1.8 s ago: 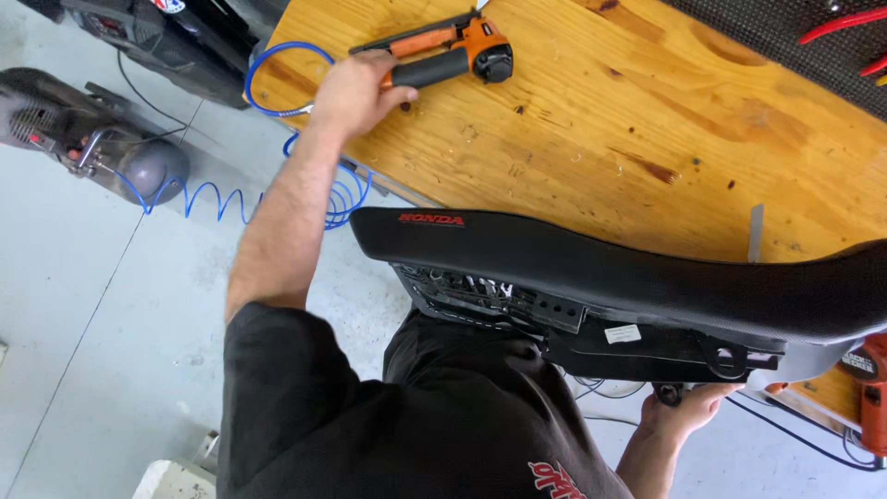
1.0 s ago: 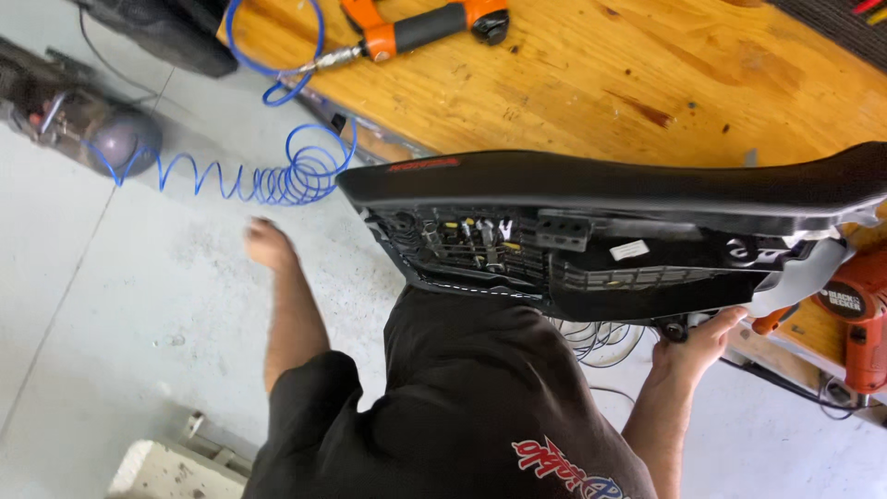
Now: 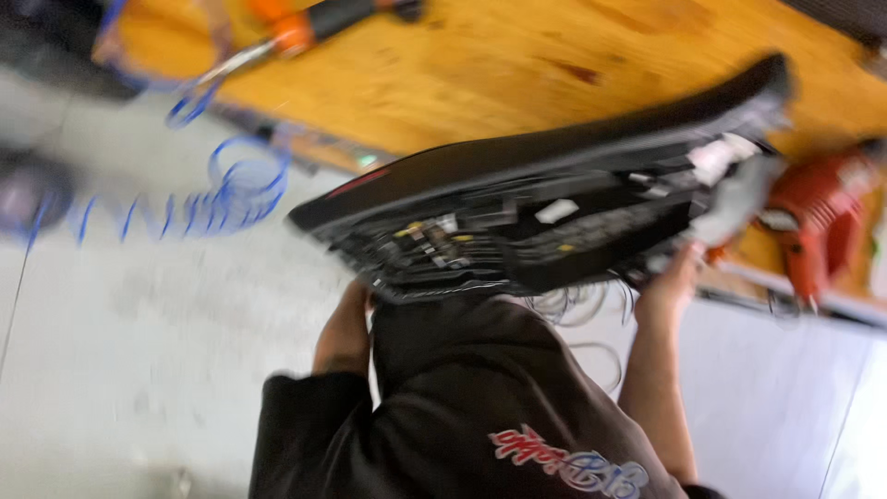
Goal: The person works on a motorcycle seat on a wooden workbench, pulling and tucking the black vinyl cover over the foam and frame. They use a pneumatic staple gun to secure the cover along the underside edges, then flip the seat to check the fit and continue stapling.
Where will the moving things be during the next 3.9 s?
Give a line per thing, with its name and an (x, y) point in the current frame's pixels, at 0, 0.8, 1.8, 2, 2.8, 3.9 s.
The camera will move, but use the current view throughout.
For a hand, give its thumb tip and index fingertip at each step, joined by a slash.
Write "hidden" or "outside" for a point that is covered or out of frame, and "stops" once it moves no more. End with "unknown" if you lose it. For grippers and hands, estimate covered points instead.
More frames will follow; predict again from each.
black motorcycle seat: (547, 201) (466, 183) (463, 200) (465, 199) (436, 192) (484, 370)
left hand: (409, 264)/(400, 256) (383, 286)/(379, 272) (364, 339)/(362, 327) (357, 346)/(355, 337) (192, 260)/(223, 274) (466, 464)/(464, 386)
right hand: (646, 260)/(703, 236) (611, 198)/(587, 207) (605, 220)/(581, 225) (637, 231)/(581, 213) (500, 332)/(499, 323) (511, 394)/(506, 380)

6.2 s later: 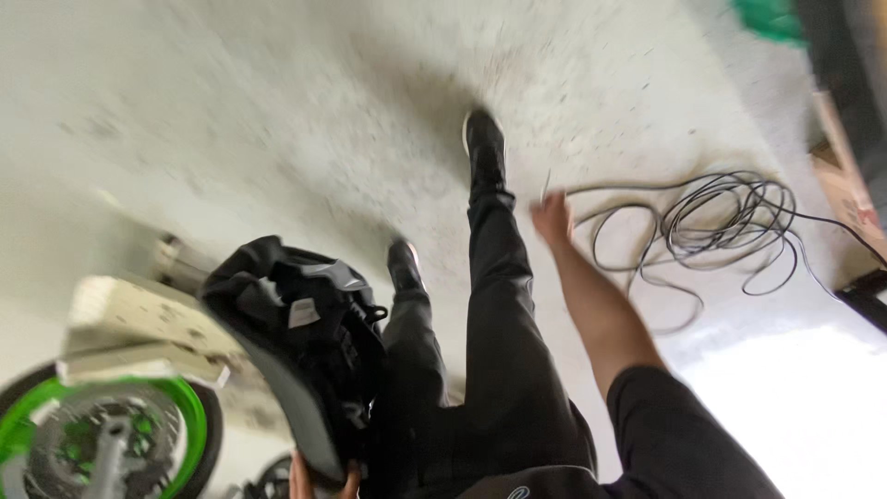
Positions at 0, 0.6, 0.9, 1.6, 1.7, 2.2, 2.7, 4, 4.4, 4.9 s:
black motorcycle seat: (305, 353) (417, 270) (466, 241) (465, 194) (465, 196) (459, 202) (480, 191) (483, 199) (485, 198) (484, 205)
small clear-handled screwdriver: (545, 194) (610, 338) (609, 315) (607, 243) (603, 230) (650, 209) (722, 186) (800, 25) (770, 15) outside
left hand: (353, 469)/(296, 455) (386, 365)/(354, 323) (418, 315)/(408, 256) (460, 130)/(469, 96) (456, 122)/(464, 91) (480, 121)/(470, 102) (601, 66)/(573, 69) (584, 71)/(560, 75) (579, 78)/(558, 70) (581, 81)/(558, 74)
right hand: (532, 206)/(547, 205) (600, 343)/(584, 355) (556, 316)/(569, 303) (580, 256)/(557, 243) (572, 251)/(547, 239) (595, 242)/(580, 246) (647, 245)/(631, 255) (618, 171)/(623, 153) (625, 164)/(629, 146) (638, 89)/(640, 77)

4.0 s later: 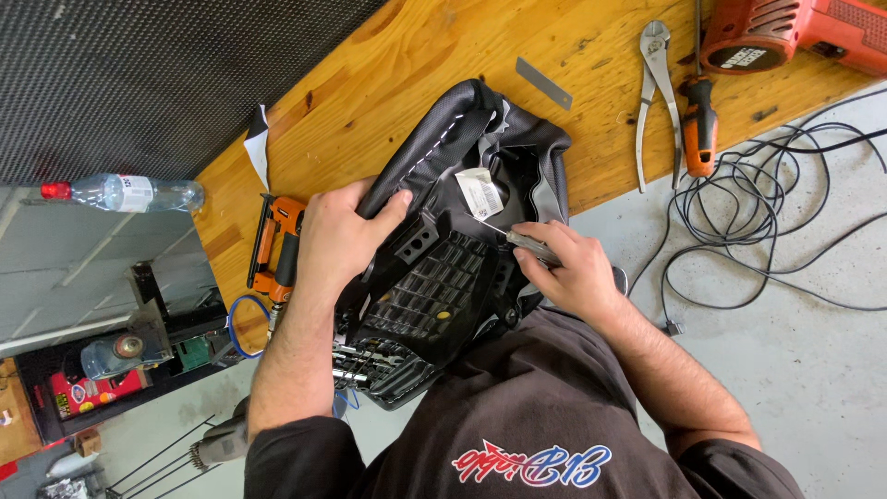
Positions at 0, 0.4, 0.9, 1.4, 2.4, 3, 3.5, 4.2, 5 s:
black motorcycle seat: (443, 256) (438, 237) (419, 254) (407, 271) (400, 276) (396, 273) (403, 277) stops
small clear-handled screwdriver: (524, 243) (516, 227) (419, 197) (376, 204) (371, 208) (362, 201) (368, 184) (375, 161) hidden
right hand: (521, 255)/(515, 235) (523, 247)/(515, 229) (466, 210)/(460, 198) (447, 202)/(443, 195) (444, 211)/(439, 200) (455, 172)/(427, 179) (370, 126)/(409, 98) (389, 114)/(448, 97) (373, 128)/(429, 144)

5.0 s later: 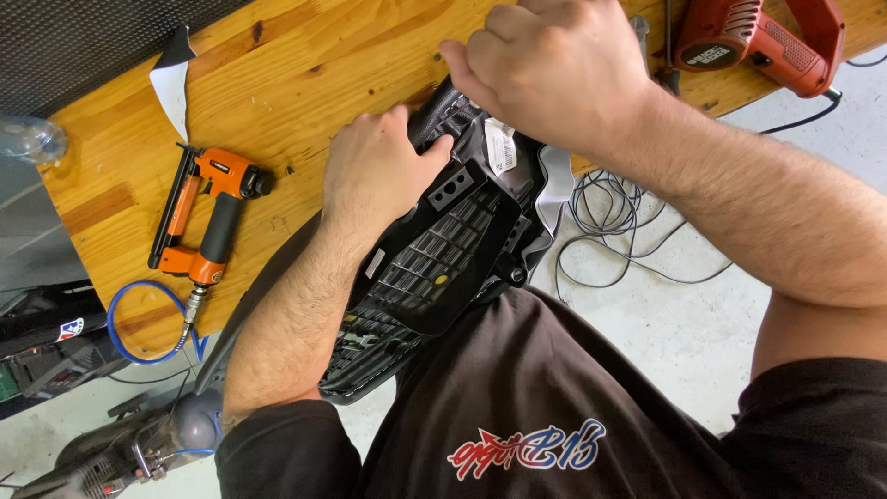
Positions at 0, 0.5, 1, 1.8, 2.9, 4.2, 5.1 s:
black motorcycle seat: (423, 238) (421, 242) (424, 234) (458, 235) (450, 276) (456, 259) (427, 276)
small clear-handled screwdriver: hidden hidden (519, 66) (600, 117) (629, 46) stops
left hand: (451, 142)/(404, 154) (453, 143)/(410, 151) (453, 139)/(407, 146) (457, 137)/(422, 149) (437, 171)/(426, 167) (458, 152)/(449, 144) (242, 238)/(219, 223)

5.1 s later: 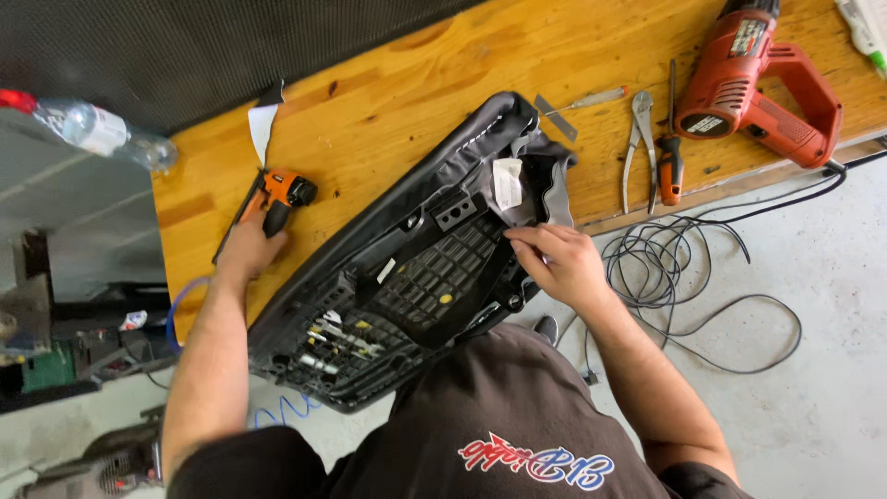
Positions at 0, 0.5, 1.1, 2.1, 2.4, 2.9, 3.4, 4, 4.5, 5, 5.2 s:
black motorcycle seat: (416, 263) (384, 339) (384, 339) (384, 339) (411, 299) (420, 278) (425, 274) (430, 269) (427, 267) (423, 253) (417, 250)
orange pneumatic staple gun: (266, 208) (232, 168) (307, 118) (558, 141) (538, 126) (535, 104) (522, 114) (529, 108) (516, 108) (515, 98) (508, 96)
left hand: (286, 242)/(271, 229) (242, 225)/(224, 187) (368, 218)/(327, 227) unknown
right hand: (516, 246)/(508, 240) (381, 260)/(341, 189) (415, 150)/(387, 95) (533, 174)/(541, 163) (528, 172)/(525, 165) (531, 171)/(533, 162) (521, 169)/(519, 160) (527, 166)/(522, 161) (512, 159)/(505, 153) (516, 145)/(507, 141) (510, 141)/(508, 140)

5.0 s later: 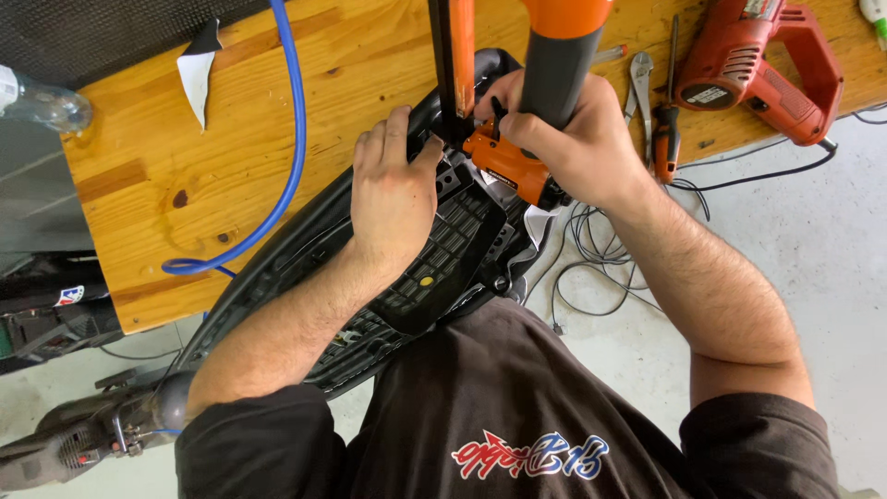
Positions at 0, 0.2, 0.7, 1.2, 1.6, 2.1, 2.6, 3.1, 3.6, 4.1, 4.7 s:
black motorcycle seat: (399, 249) (394, 247) (394, 236) (396, 234) (392, 230) (387, 230) (386, 233) (384, 230) (382, 224) stops
orange pneumatic staple gun: (520, 76) (514, 75) (504, 73) (516, 61) (513, 51) (510, 64) (519, 83) (518, 81) (515, 73) (506, 79) (516, 96)
left hand: (418, 161)/(438, 144) (423, 157)/(435, 142) (426, 149)/(435, 142) (416, 150)/(429, 132) (415, 158)/(429, 139) (419, 157)/(431, 143) (427, 153)/(432, 147) (426, 154)/(432, 145) (424, 156)/(433, 144) (429, 145)/(429, 139) (429, 146)/(435, 139)
right hand: (511, 128)/(500, 121) (504, 122)/(502, 122) (491, 117)/(502, 116) (503, 103)/(506, 99) (498, 94)/(507, 96) (498, 112)/(500, 106) (506, 126)/(512, 131) (500, 112)/(491, 106) (500, 102)/(485, 92) (494, 83)/(492, 87) (499, 88)/(512, 98)

